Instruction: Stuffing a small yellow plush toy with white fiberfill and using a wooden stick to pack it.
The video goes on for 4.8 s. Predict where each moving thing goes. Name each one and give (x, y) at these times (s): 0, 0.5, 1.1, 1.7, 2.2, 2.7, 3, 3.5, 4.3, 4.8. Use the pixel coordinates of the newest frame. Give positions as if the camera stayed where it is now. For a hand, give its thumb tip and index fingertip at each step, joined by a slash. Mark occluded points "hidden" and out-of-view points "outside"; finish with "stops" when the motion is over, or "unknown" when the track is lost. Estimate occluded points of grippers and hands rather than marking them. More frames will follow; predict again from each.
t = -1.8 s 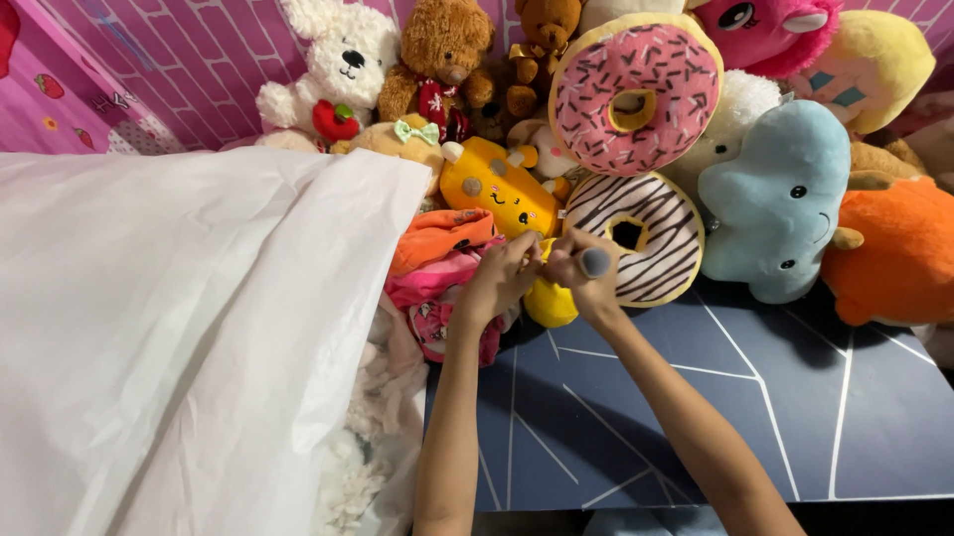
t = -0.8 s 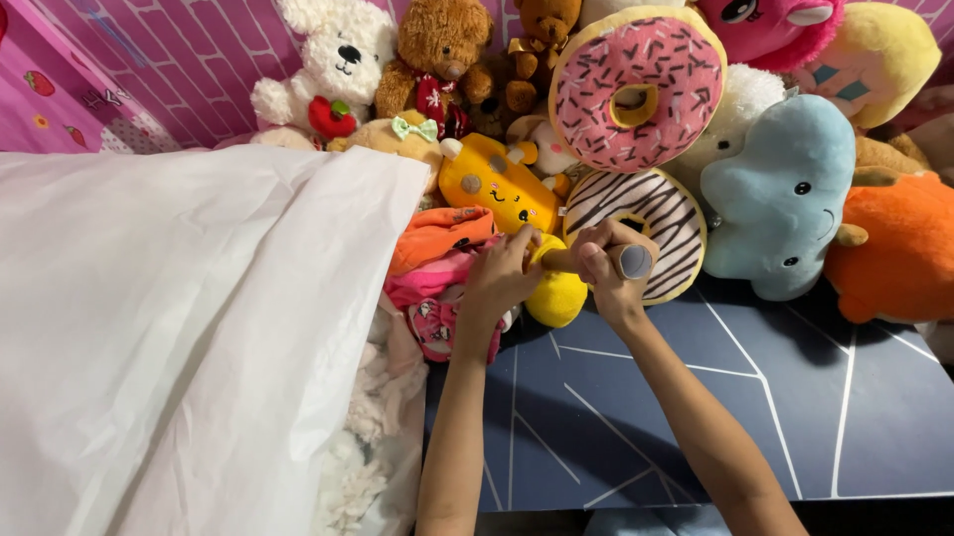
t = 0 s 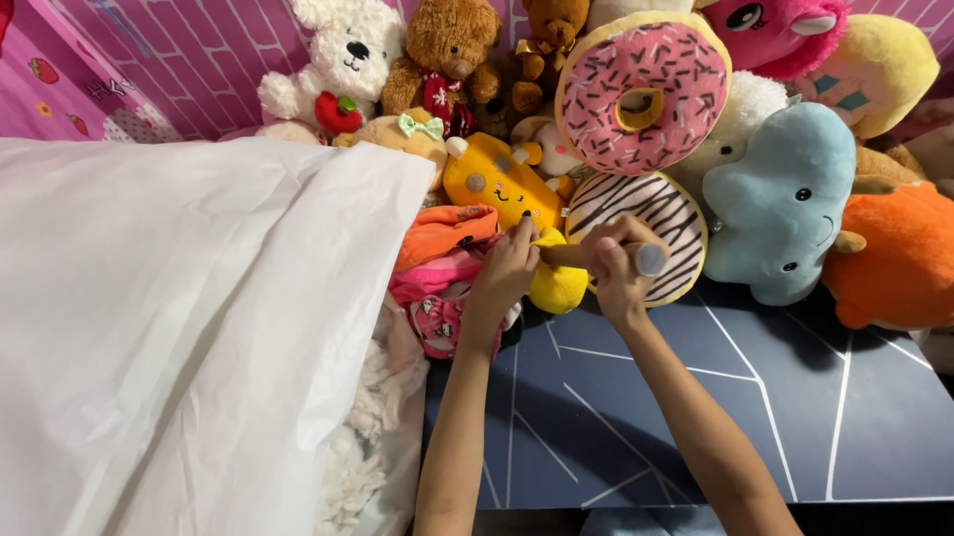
wooden stick: (596, 258) (584, 262) (589, 260) (602, 253) (582, 273) (590, 266) (578, 268) (615, 256) (690, 257) (635, 276)
left hand: (538, 248)/(538, 244) (537, 243)/(538, 244) (543, 251)/(540, 247) (538, 251)/(535, 254) (531, 245)/(524, 250) (534, 241)/(530, 247) (547, 247)/(538, 253) (540, 248)/(535, 252) (537, 266)/(545, 243) (532, 244)/(550, 222)
right hand: (601, 235)/(605, 263) (567, 239)/(568, 266) (576, 237)/(580, 265) (591, 227)/(594, 256) (554, 256)/(562, 282) (576, 247)/(582, 275) (556, 246)/(562, 277) (617, 229)/(624, 258) (704, 238)/(704, 271) (595, 273)/(615, 288)

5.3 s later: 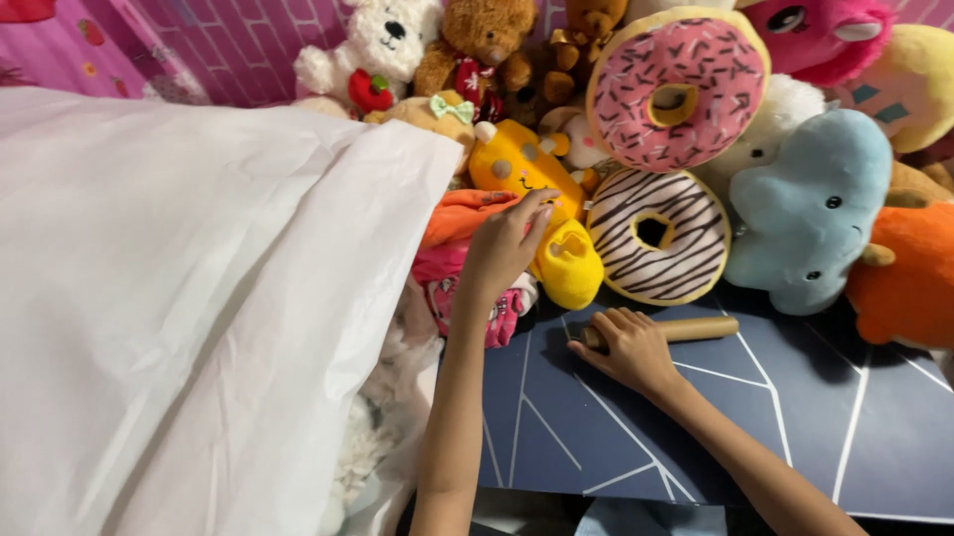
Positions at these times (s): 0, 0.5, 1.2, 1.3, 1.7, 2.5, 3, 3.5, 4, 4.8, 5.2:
clump of white fiberfill: hidden hidden hidden hidden hidden hidden (396, 390) (425, 335) (450, 303) (586, 304) (656, 275)
left hand: (549, 214)/(560, 196) (500, 286)/(509, 256) outside outside/(294, 528) (342, 518)/(307, 477) (348, 475)/(315, 445) (351, 477)/(314, 455) (415, 443)/(401, 402) (345, 389)/(333, 357) (552, 329)/(523, 282) (609, 283)/(626, 257)
right hand: (572, 343)/(598, 332) (578, 335)/(593, 324) (332, 485)/(315, 465) (330, 475)/(315, 458) (364, 416)/(360, 410) (372, 431)/(355, 419) (389, 386)/(392, 359) (438, 324)/(429, 292) (463, 308)/(456, 274) (638, 318)/(605, 278) (714, 307)/(676, 252)

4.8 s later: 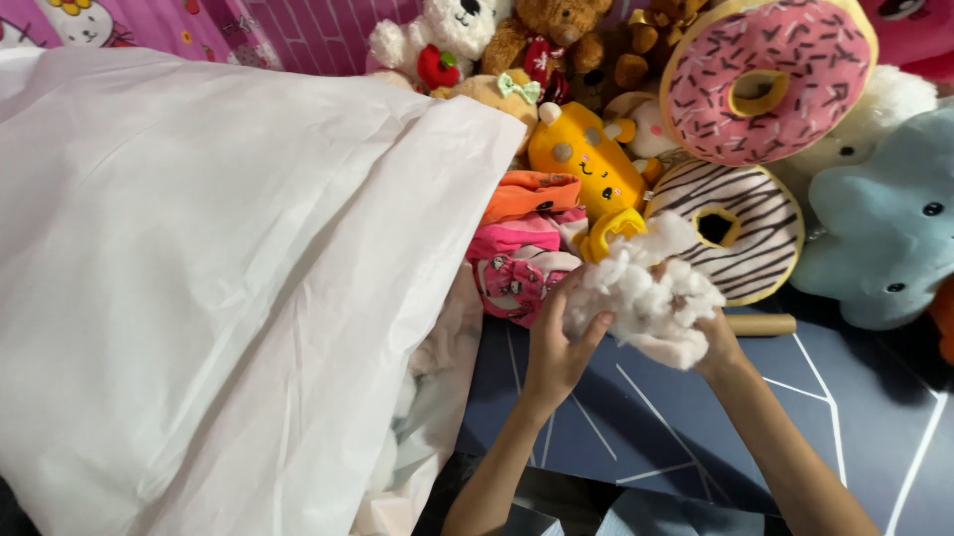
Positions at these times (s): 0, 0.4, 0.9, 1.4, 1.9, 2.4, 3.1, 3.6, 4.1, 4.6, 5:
small yellow plush toy: (614, 238) (614, 238) (614, 238) (614, 238) (614, 238) (614, 238) (614, 238) (614, 238) (614, 238) (640, 263) (629, 255)
clump of white fiberfill: (644, 295) (722, 272) (713, 266) (715, 250) (702, 253) (694, 255) (700, 250) (697, 251) (712, 261) (714, 269) (718, 268)
left hand: (611, 314)/(584, 265) (672, 275)/(694, 250) (646, 258)/(663, 242) (653, 245)/(670, 232) (651, 248)/(668, 238) (650, 251)/(668, 243) (652, 223)/(665, 199) (700, 263)/(692, 191) (665, 220)/(665, 197) (681, 230)/(676, 208) (628, 233)/(622, 234)
right hand: (696, 315)/(665, 272) (782, 312)/(744, 251) (735, 302)/(737, 245) (749, 276)/(776, 227) (741, 278)/(722, 240) (661, 284)/(708, 185) (698, 199)/(692, 176) (704, 207)/(694, 173) (708, 219)/(693, 194) (695, 229)/(701, 221) (704, 220)/(709, 188)

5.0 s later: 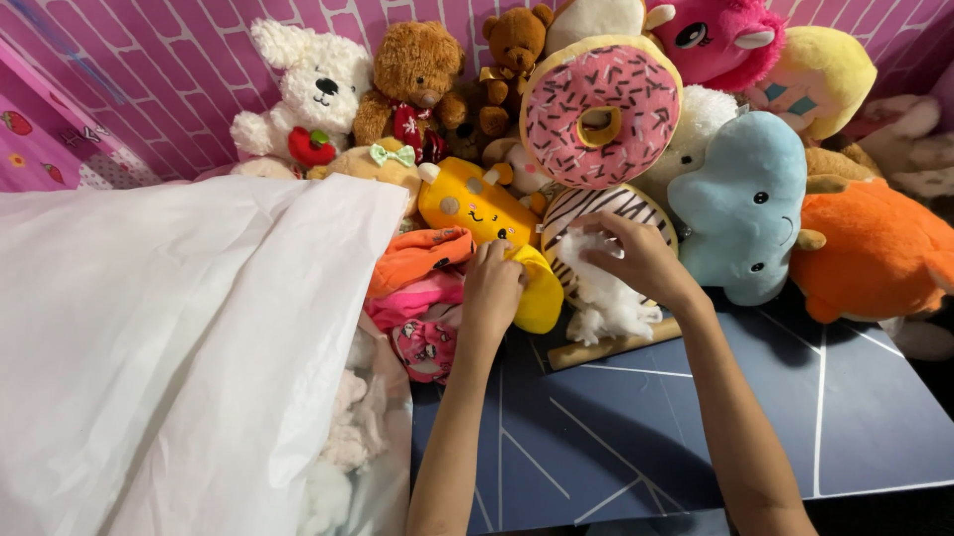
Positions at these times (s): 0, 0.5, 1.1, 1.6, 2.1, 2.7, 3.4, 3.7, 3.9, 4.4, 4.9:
small yellow plush toy: (534, 290) (543, 299) (551, 269) (536, 296) (540, 300) (537, 298) (528, 293) (522, 290) (522, 290) (519, 302) (524, 295)
clump of white fiberfill: (604, 295) (584, 302) (605, 295) (593, 307) (601, 308) (596, 314) (602, 317) (607, 306) (604, 308) (589, 300) (589, 300)
left hand: (523, 274)/(519, 275) (524, 290)/(534, 263) (551, 282)/(568, 263) (516, 283)/(532, 263) (529, 301)/(542, 283) (530, 296)/(537, 269) (515, 281)/(513, 268) (496, 278)/(497, 270) (496, 278)/(500, 272) (507, 292)/(521, 269) (501, 276)/(510, 274)
right hand: (580, 254)/(577, 224) (544, 278)/(540, 256) (565, 268)/(567, 235) (549, 281)/(547, 264) (549, 274)/(551, 256) (553, 302)/(551, 258) (600, 273)/(590, 247) (639, 247)/(628, 231) (622, 260)/(606, 232) (517, 289)/(516, 286) (563, 291)/(545, 279)

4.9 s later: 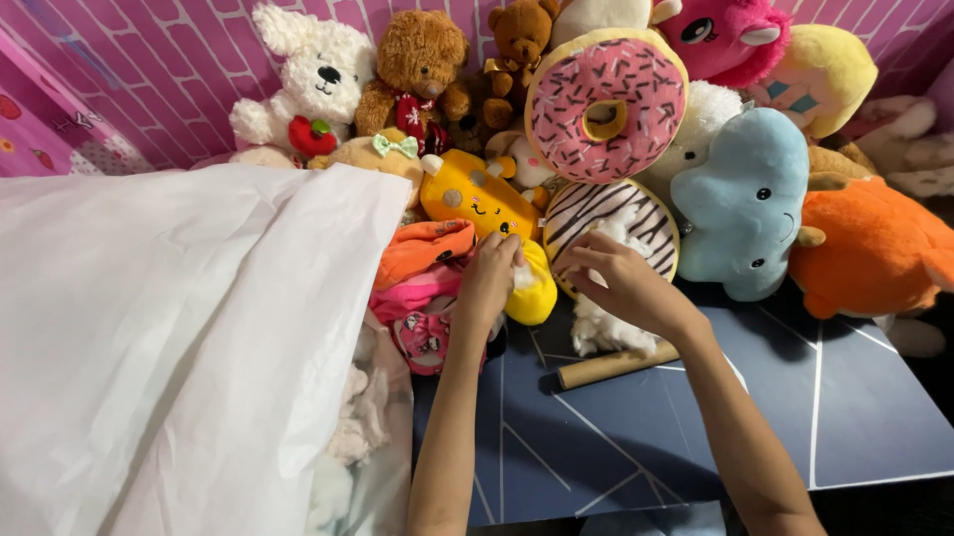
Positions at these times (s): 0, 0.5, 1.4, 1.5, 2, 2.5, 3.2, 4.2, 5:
wooden stick: (632, 360) (631, 360) (587, 275) (570, 271) (545, 265) (540, 275) (565, 298) (533, 292) (557, 294)
left hand: (506, 267)/(515, 266) (515, 264)/(531, 257) (517, 264)/(505, 264) (508, 263)/(500, 262) (506, 272)/(501, 264) (517, 274)/(511, 264) (511, 253)/(513, 246) (513, 266)/(525, 240) (502, 255)/(500, 247)
right hand: (571, 282)/(553, 270) (595, 396)/(576, 380) (611, 248)/(614, 276) (594, 241)/(594, 270) (538, 239)/(541, 265) (525, 252)/(527, 276) (566, 302)/(571, 319) (515, 285)/(520, 299) (566, 306)/(565, 311)

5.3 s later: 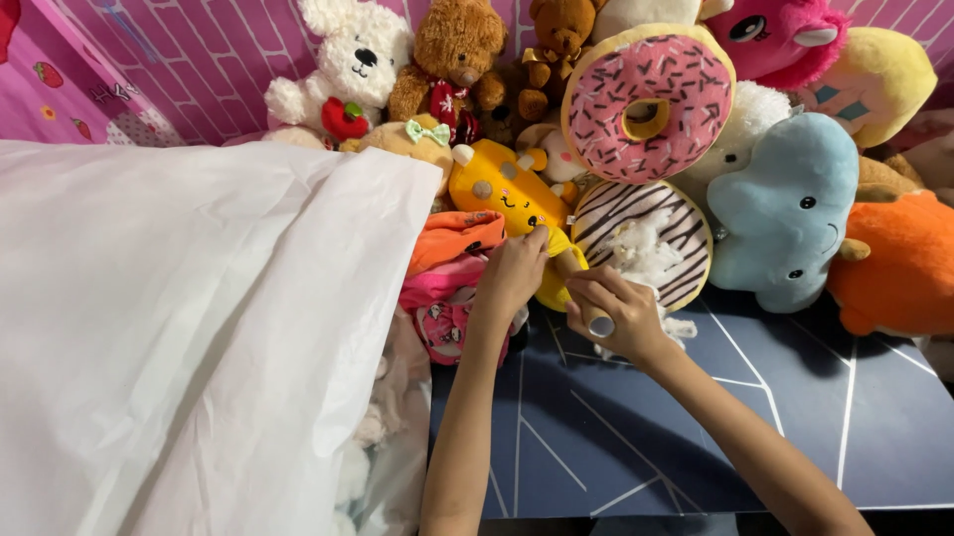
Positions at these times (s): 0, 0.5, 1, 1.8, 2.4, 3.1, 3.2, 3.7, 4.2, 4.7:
wooden stick: (583, 293) (622, 289) (606, 278) (584, 278) (577, 379) (573, 347) (573, 356) stops
clump of white fiberfill: (645, 271) (645, 271) (645, 271) (645, 271) (645, 271) (645, 271) (645, 271) (646, 316) (607, 249) (565, 270)
right hand: (566, 298)/(569, 291) (634, 296)/(620, 296) (604, 271)/(600, 277) (576, 270)/(573, 274) (563, 410)/(566, 398) (580, 390)/(580, 359) (600, 361)/(603, 331) (614, 344)/(608, 341) (589, 278)/(579, 256) (564, 292)/(548, 281)

